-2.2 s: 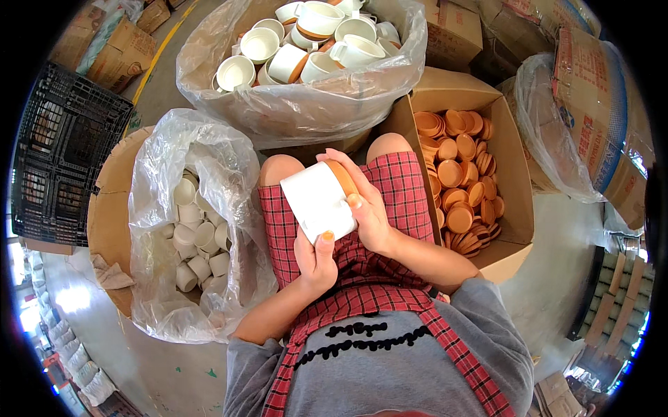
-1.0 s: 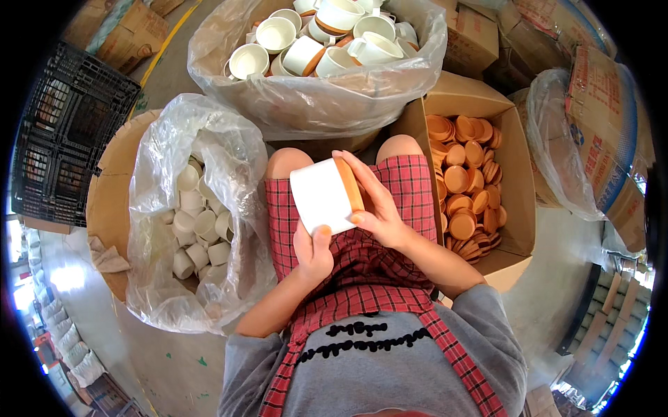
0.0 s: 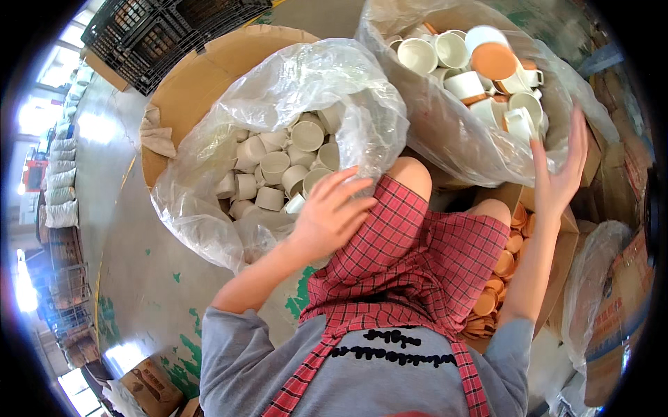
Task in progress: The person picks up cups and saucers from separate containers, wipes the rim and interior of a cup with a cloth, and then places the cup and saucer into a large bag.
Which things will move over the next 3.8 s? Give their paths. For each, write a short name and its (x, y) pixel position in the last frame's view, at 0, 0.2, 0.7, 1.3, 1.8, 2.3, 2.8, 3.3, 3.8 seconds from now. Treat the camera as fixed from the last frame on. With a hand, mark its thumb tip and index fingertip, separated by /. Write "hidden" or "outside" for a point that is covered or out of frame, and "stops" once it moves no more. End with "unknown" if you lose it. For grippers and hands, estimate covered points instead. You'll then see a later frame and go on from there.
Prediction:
white cup: hidden hidden hidden (387, 196) (444, 220) (453, 223) (451, 219) (430, 232) (481, 46)
orange saucer: hidden hidden hidden (538, 262) (475, 229) (484, 233) (478, 233) (457, 245) (496, 37)
left hand: (361, 211)/(370, 198) (314, 162)/(316, 153) (320, 177)/(320, 170) (348, 172)/(379, 169) (439, 217)/(444, 198) (453, 240)/(454, 211) (443, 234)/(441, 206) (423, 206)/(439, 206) (385, 199)/(390, 188)
right hand: (542, 140)/(578, 119) (540, 236)/(551, 232) (465, 301)/(472, 300) (542, 272)/(544, 259) (481, 253)/(491, 203) (482, 255)/(487, 203) (478, 255)/(486, 200) (433, 267)/(453, 232) (493, 91)/(515, 59)

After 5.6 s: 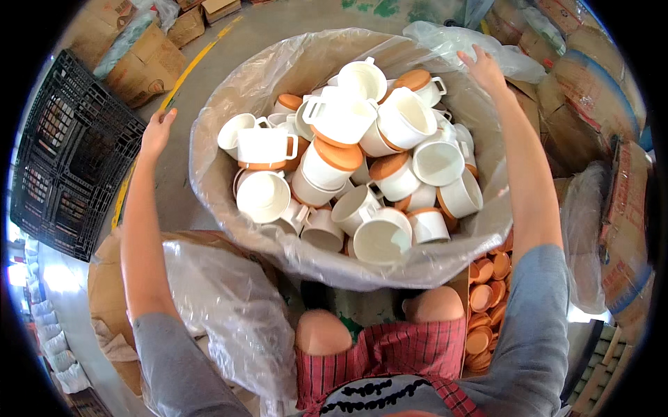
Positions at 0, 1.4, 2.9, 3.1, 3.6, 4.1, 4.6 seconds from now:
white cup: hidden hidden hidden (225, 332) (309, 407) (384, 393) (383, 387)
orange saucer: hidden hidden (523, 269) (527, 276) (381, 378) (414, 382) (413, 377)
large clear plastic bag of cups: (350, 156) (382, 181) (359, 214) stops
left hand: (175, 109)/(164, 113) (282, 305)/(300, 294) (243, 329)/(235, 320) (213, 326)/(209, 320) (329, 405)/(343, 415) (392, 380)/(399, 374) (390, 378)/(400, 375)
right hand: (460, 50)/(477, 45) (462, 287)/(457, 276) (527, 276)/(522, 265) (532, 283)/(525, 267) (432, 366)/(395, 354) outside/(420, 382) (420, 416)/(426, 364)

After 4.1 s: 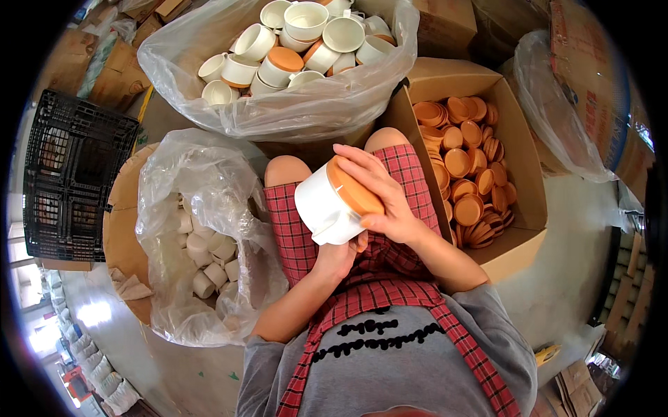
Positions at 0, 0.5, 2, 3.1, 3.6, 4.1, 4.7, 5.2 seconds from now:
white cup: (327, 203) (331, 205) (334, 201) (336, 221) (319, 196) (326, 220) (334, 241) (326, 190)
orange saucer: (356, 188) (360, 191) (357, 178) (364, 204) (342, 170) hidden hidden (356, 177)
left hand: (347, 209)/(357, 206) (347, 210)/(361, 213) (349, 218)/(351, 210) (360, 252)/(355, 232) (339, 216)/(337, 203) (351, 239)/(342, 230) (363, 274)/(354, 261) (322, 188)/(330, 179)
right hand: (364, 223)/(342, 161) (362, 213)/(353, 156) (359, 189)/(338, 157) (343, 185)/(326, 202) (344, 154)/(317, 153) (343, 184)/(324, 196) (343, 206)/(328, 225) (367, 196)/(346, 145)

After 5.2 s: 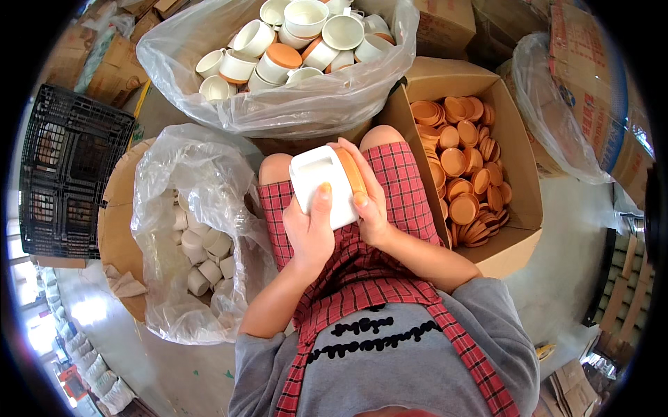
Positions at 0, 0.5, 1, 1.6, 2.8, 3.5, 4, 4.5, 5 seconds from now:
white cup: (322, 188) (312, 185) (329, 151) (291, 25) stops
orange saucer: (352, 175) (336, 166) (362, 150) (273, 32) stops
white cup: hidden hidden hidden hidden (352, 189) (323, 194) (325, 199) (333, 213) (323, 208)
orange saucer: hidden hidden hidden hidden (426, 169) (354, 181) (356, 188) (359, 191) (355, 194)
left hand: (319, 186)/(327, 177) (310, 186)/(317, 176) (281, 170)/(304, 154) (246, 240)/(238, 231) (324, 184)/(337, 169) (320, 209)/(316, 183) (333, 214)/(338, 192) (356, 238)/(353, 219) (323, 215)/(334, 198)
right hand: (363, 193)/(343, 142) (336, 178)/(335, 147) (329, 200)/(306, 137) (466, 152)/(473, 143) (450, 157)/(436, 139) (356, 216)/(347, 145) (359, 222)/(343, 150) (365, 190)/(335, 154) (352, 209)/(335, 159)

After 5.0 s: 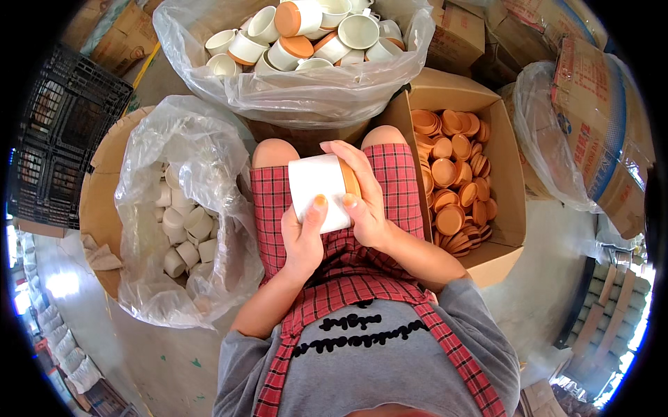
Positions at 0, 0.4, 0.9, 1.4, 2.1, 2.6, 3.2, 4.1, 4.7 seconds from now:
white cup: (317, 194) (314, 182) (321, 174) (312, 170) (311, 178) (339, 173) (293, 183) (292, 184) (291, 196)
orange saucer: (351, 185) (344, 165) (354, 151) (342, 156) (336, 149) (330, 158) (323, 169) (338, 179) (324, 189)
left hand: (316, 201)/(328, 187) (333, 202)/(331, 192) (338, 195)/(336, 192) (324, 175)/(325, 169) (337, 201)/(331, 192) (347, 197)/(338, 188) (305, 190)/(309, 182) (302, 201)/(299, 194) (283, 202)/(289, 180)
right hand: (347, 198)/(336, 147) (359, 163)/(327, 136) (367, 152)/(342, 124) (360, 172)/(338, 123) (352, 152)/(329, 133) (360, 142)/(332, 126) (327, 173)/(319, 135) (362, 152)/(338, 139) (322, 206)/(320, 153)

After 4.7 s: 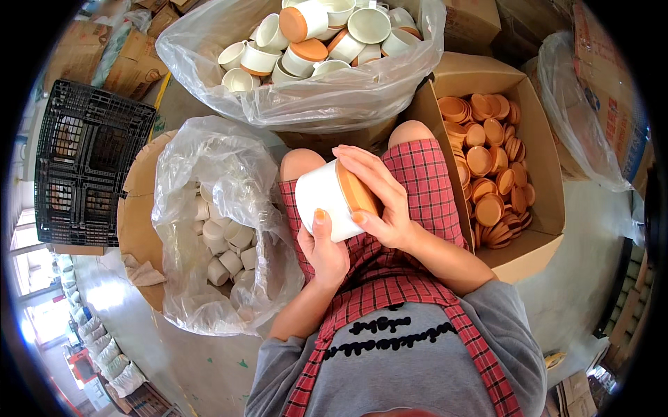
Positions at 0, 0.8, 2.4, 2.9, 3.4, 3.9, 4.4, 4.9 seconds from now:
white cup: (325, 202) (327, 192) (249, 8) (302, 17) (302, 17) (311, 24) (334, 68) (369, 107)
orange saucer: (357, 192) (355, 187) (271, 5) (284, 26) (284, 26) (294, 38) (328, 101) (337, 124)
gray cloth: (142, 271) (142, 271) (142, 271) (151, 291) (371, 63) (459, 86) (384, 58) (448, 87)
left hand: (315, 212)/(319, 188) (317, 182)/(329, 171) (158, 129)/(154, 123) (169, 303)/(153, 301) (315, 117)/(315, 105) (314, 49)/(294, 9) (352, 120)/(348, 70) (368, 152)/(354, 88)
right hand: (354, 214)/(346, 159) (363, 218)/(350, 147) (255, 26)/(198, 16) (289, 122)/(251, 80) (354, 73)/(354, 61) (494, 102)/(470, 78) (369, 83)/(373, 38) (424, 103)/(419, 69)

